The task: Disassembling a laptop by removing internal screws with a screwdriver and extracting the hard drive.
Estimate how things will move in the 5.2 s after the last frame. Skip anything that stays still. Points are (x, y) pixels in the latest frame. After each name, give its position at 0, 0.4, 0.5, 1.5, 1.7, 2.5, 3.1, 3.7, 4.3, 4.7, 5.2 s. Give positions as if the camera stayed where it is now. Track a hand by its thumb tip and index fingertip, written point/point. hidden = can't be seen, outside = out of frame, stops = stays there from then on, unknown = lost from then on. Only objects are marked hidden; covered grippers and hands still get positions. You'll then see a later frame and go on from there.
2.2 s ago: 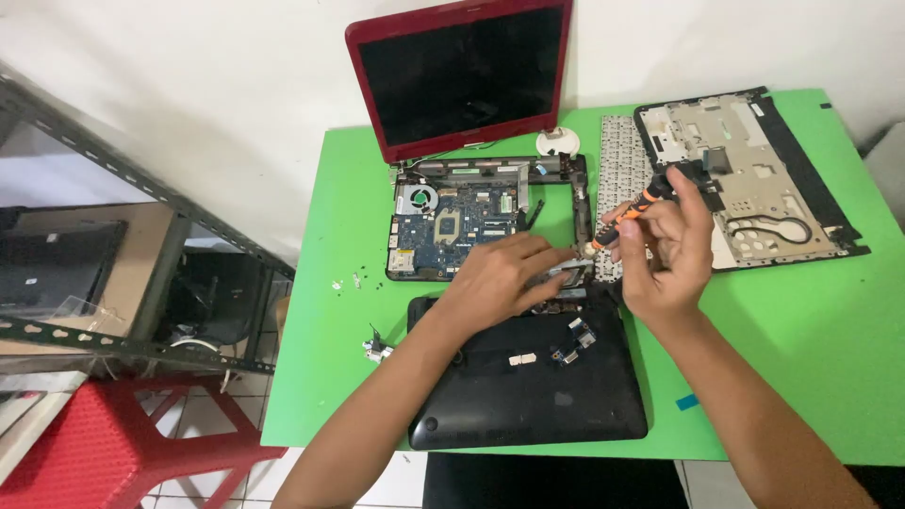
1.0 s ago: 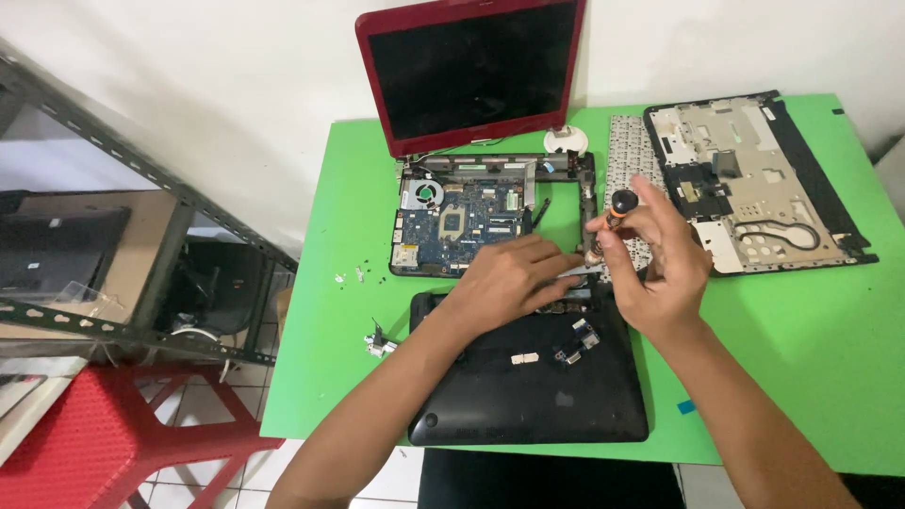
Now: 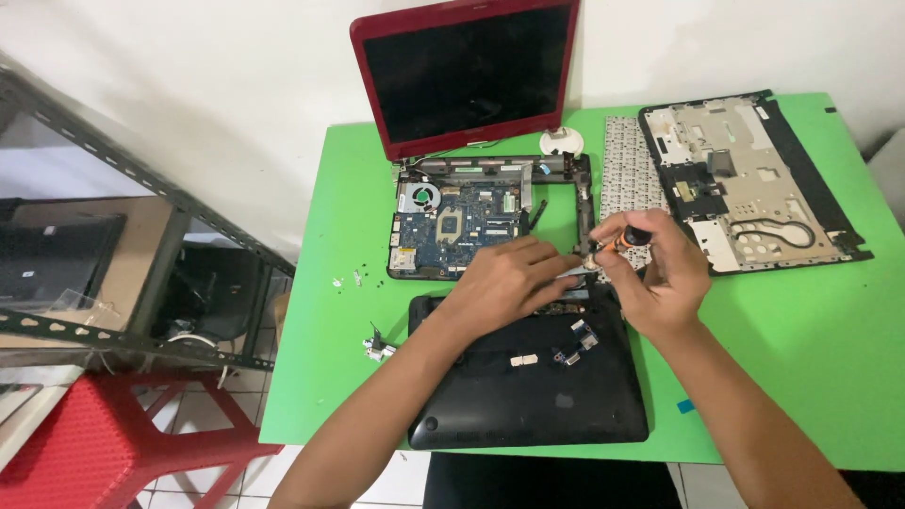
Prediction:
orange and black screwdriver: (618, 243) (622, 235) (618, 238) (628, 231) (635, 229) (635, 224) (646, 220) (653, 217) (655, 216) (654, 217) (637, 224)
silver hard drive in metal bracket: (560, 279) (560, 278) (560, 278) (558, 278) (558, 279) (558, 277) (558, 277) (558, 277) (560, 313) (557, 309) (552, 309)
left hand: (574, 278)/(577, 266) (574, 278)/(579, 265) (573, 278)/(578, 265) (573, 280)/(579, 266) (574, 281)/(579, 268) (572, 279)/(576, 264) (573, 278)/(579, 264) (573, 281)/(576, 264) (568, 329)/(577, 296) (583, 299)/(562, 274) (570, 282)/(561, 274)
right hand: (598, 249)/(628, 208) (620, 240)/(645, 198) (611, 240)/(647, 198) (624, 234)/(673, 186) (637, 234)/(667, 181) (640, 223)/(700, 174) (655, 214)/(703, 166) (675, 205)/(720, 165) (674, 204)/(717, 165) (675, 204)/(715, 166) (666, 206)/(701, 173)

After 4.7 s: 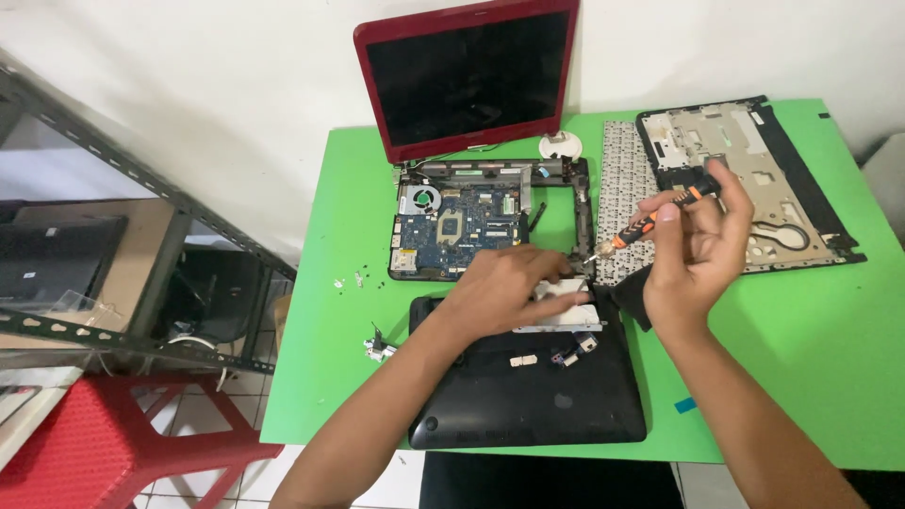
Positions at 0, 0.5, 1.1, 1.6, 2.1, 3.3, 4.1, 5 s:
orange and black screwdriver: (652, 219) (635, 226) (631, 223) (635, 219) (639, 218) (660, 211) (604, 234) (618, 230)
silver hard drive in metal bracket: (557, 310) (551, 310) (551, 310) (551, 310) (551, 310) (539, 254) (534, 264) (532, 294)
left hand: (582, 300)/(562, 275) (570, 283)/(560, 276) (372, 268)/(378, 254) (372, 272)/(378, 259) (355, 248)/(364, 234) (496, 244)/(504, 234) (526, 301)/(526, 255) (536, 302)/(554, 282)
right hand: (672, 206)/(710, 169) (663, 208)/(697, 176) (649, 207)/(676, 177) (652, 205)/(679, 173) (656, 202)/(684, 170) (663, 202)/(673, 165) (570, 253)/(571, 242) (607, 232)/(651, 152)

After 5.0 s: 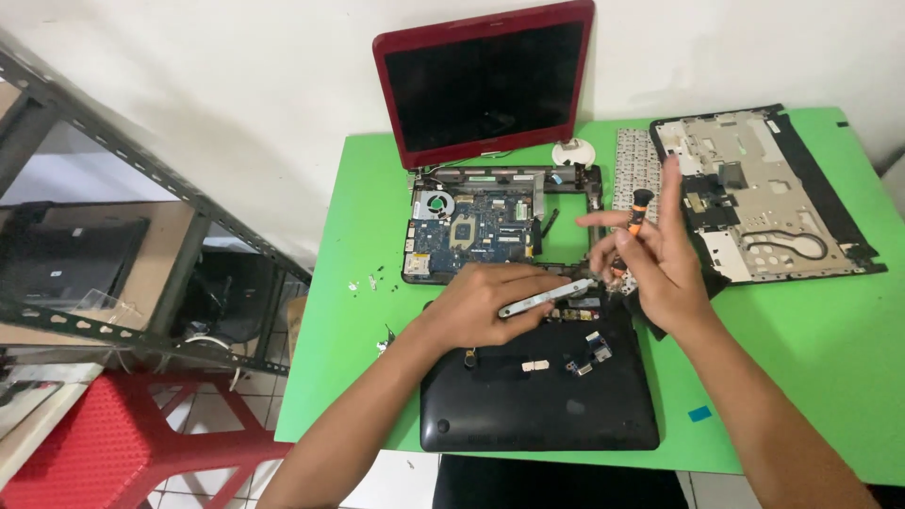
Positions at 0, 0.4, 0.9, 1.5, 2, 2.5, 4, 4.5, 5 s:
orange and black screwdriver: (632, 235) (673, 226) (635, 254) (629, 262) (621, 261) (622, 240) (621, 242) (612, 258) (609, 247)
right hand: (622, 237)/(666, 158) (663, 225)/(656, 225) (624, 252)/(617, 252) (614, 261)/(613, 251) (601, 263)/(621, 237) (619, 255)/(660, 198) (620, 252)/(662, 199) (606, 267)/(641, 222) (615, 255)/(640, 224)

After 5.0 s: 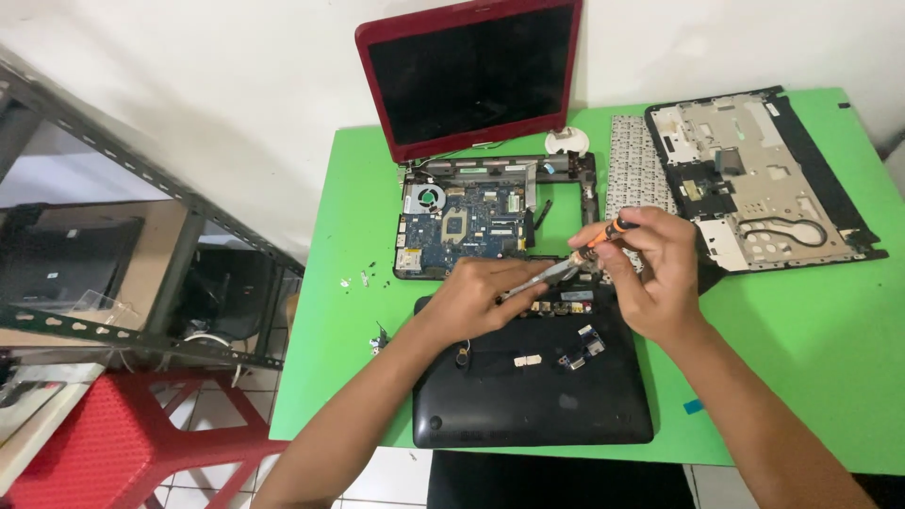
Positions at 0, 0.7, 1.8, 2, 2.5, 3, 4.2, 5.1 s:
orange and black screwdriver: (600, 238) (595, 234) (607, 170) (609, 170) stops
silver hard drive in metal bracket: (539, 280) (547, 288) (556, 226) (560, 230) (564, 247) stops
left hand: (542, 289)/(552, 273) (549, 295)/(559, 277) (549, 237)/(554, 212) (558, 248)/(558, 213) (587, 159)/(604, 126) (613, 137)/(628, 90) (617, 155)/(627, 143) (620, 165)/(624, 148)
right hand: (606, 246)/(630, 213) (589, 238)/(608, 192) (604, 176)/(631, 136) (604, 177)/(632, 135) (609, 178)/(633, 136) (611, 174)/(633, 131) (614, 179)/(625, 130) (605, 180)/(627, 133)

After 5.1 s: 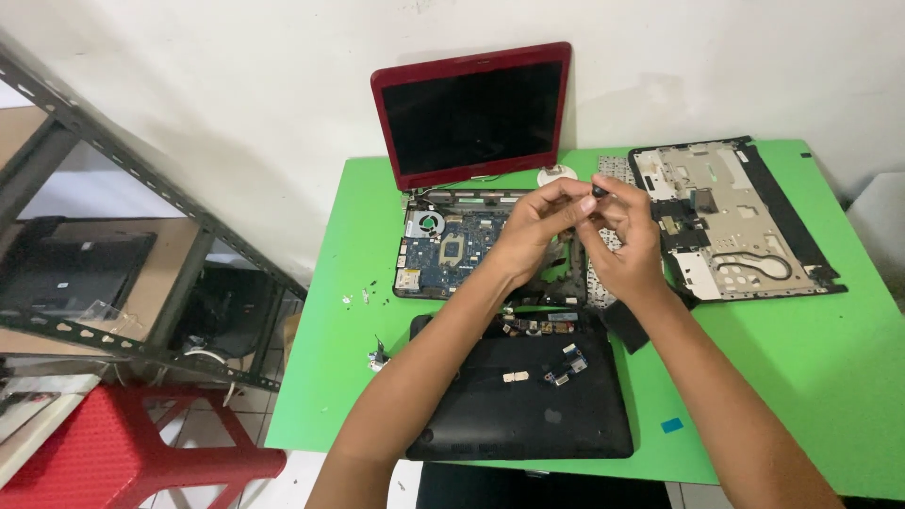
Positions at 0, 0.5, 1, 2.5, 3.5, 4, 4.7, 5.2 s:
silver hard drive in metal bracket: (547, 267) (549, 265) (538, 260) stops
left hand: (596, 201)/(600, 187) (577, 291)/(549, 243) (542, 270)/(549, 255) stops
right hand: (584, 214)/(601, 174) (589, 214)/(611, 170) (579, 221)/(613, 179) (591, 212)/(614, 179) (594, 202)/(610, 172) (603, 202)/(619, 178) stops

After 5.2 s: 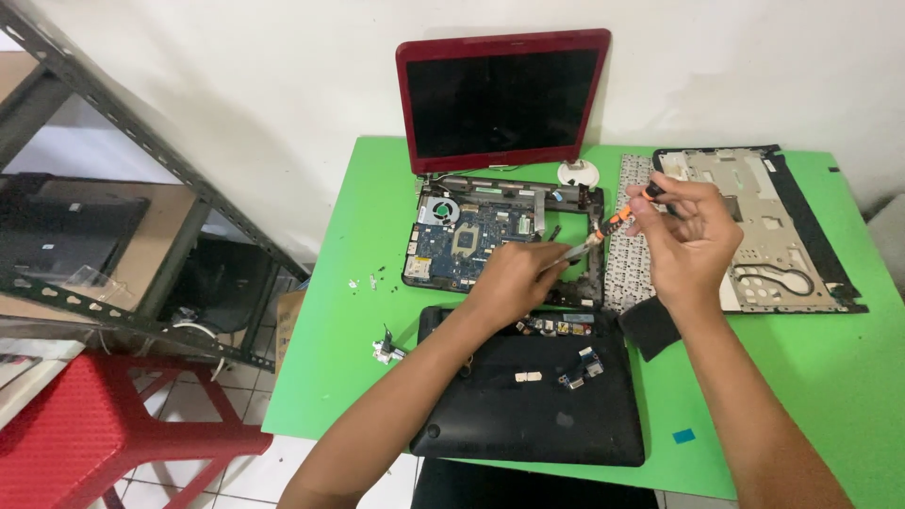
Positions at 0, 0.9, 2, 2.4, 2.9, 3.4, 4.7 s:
orange and black screwdriver: (624, 212) (621, 216) (629, 213) (625, 213) (626, 210) (623, 210) (649, 209)
right hand: (637, 200)/(656, 179) (627, 206)/(653, 187) (640, 200)/(662, 189) (621, 210)/(651, 187) (633, 205)/(650, 184) (635, 213)/(660, 186) (669, 202)/(701, 170)

